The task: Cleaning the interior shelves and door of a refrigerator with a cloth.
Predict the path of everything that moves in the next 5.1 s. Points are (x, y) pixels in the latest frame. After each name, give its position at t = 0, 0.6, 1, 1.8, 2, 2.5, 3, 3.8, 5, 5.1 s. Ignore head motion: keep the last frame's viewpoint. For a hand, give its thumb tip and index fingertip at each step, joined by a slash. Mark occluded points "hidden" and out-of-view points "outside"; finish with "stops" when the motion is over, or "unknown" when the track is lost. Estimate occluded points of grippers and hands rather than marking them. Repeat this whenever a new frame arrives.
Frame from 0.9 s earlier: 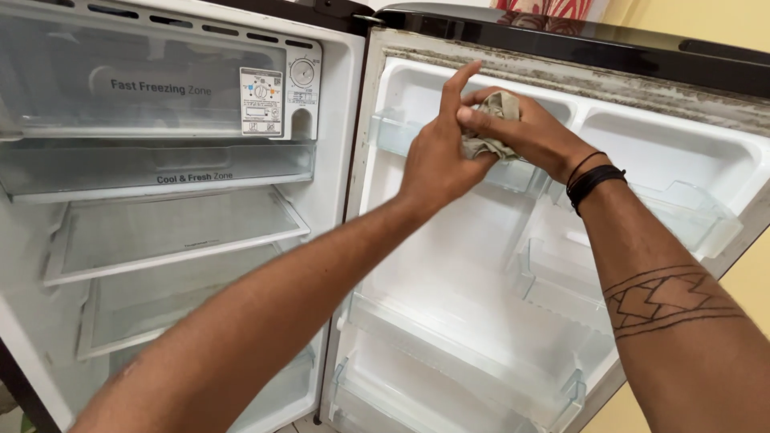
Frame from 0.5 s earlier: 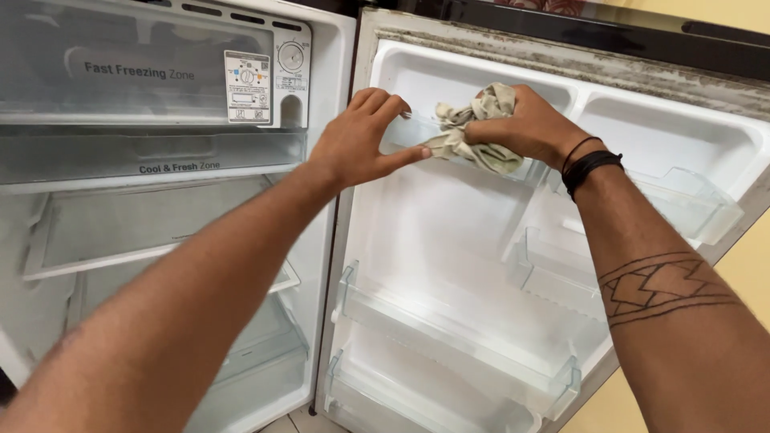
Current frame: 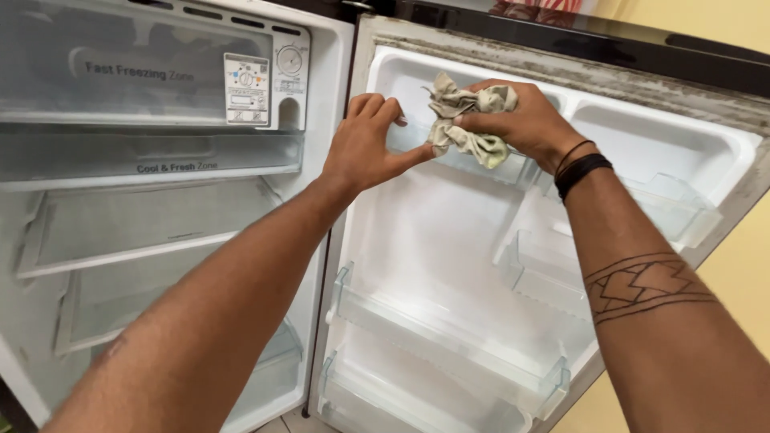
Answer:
crumpled pale green cloth: (470, 120) (471, 116) (465, 117) (487, 120) (473, 100) (502, 116) (430, 120) (536, 186) (594, 172) (587, 165)
left hand: (434, 155)/(398, 124) (442, 155)/(403, 125) (436, 142)/(401, 128) (440, 140)/(404, 127) (440, 143)/(407, 122) (486, 145)/(511, 98) (417, 150)/(443, 112) (514, 206)/(555, 217) (557, 180)/(585, 123) (555, 176)/(574, 117)
right hand: (457, 124)/(463, 100) (478, 120)/(467, 105) (475, 122)/(465, 100) (499, 108)/(483, 122) (487, 112)/(476, 96) (496, 112)/(473, 85) (489, 114)/(473, 106) (499, 102)/(477, 100) (592, 121)/(572, 121) (601, 119)/(566, 116)

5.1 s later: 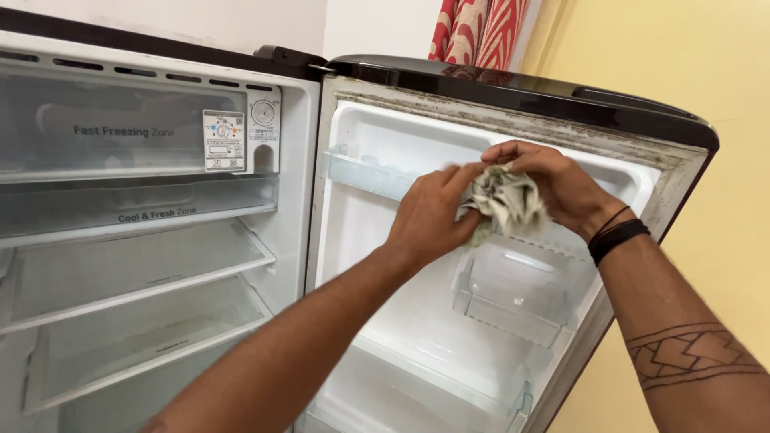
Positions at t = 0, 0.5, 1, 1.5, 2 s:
crumpled pale green cloth: (503, 202) (497, 195) (514, 195) (502, 188) (505, 185)
left hand: (478, 213)/(486, 164) (480, 227)/(477, 168) (475, 218)/(478, 185) (486, 220)/(477, 164) (480, 217)/(482, 170)
right hand: (509, 165)/(483, 162) (505, 170)/(495, 170) (508, 180)/(483, 168) (506, 184)/(493, 173) (500, 180)/(490, 160)

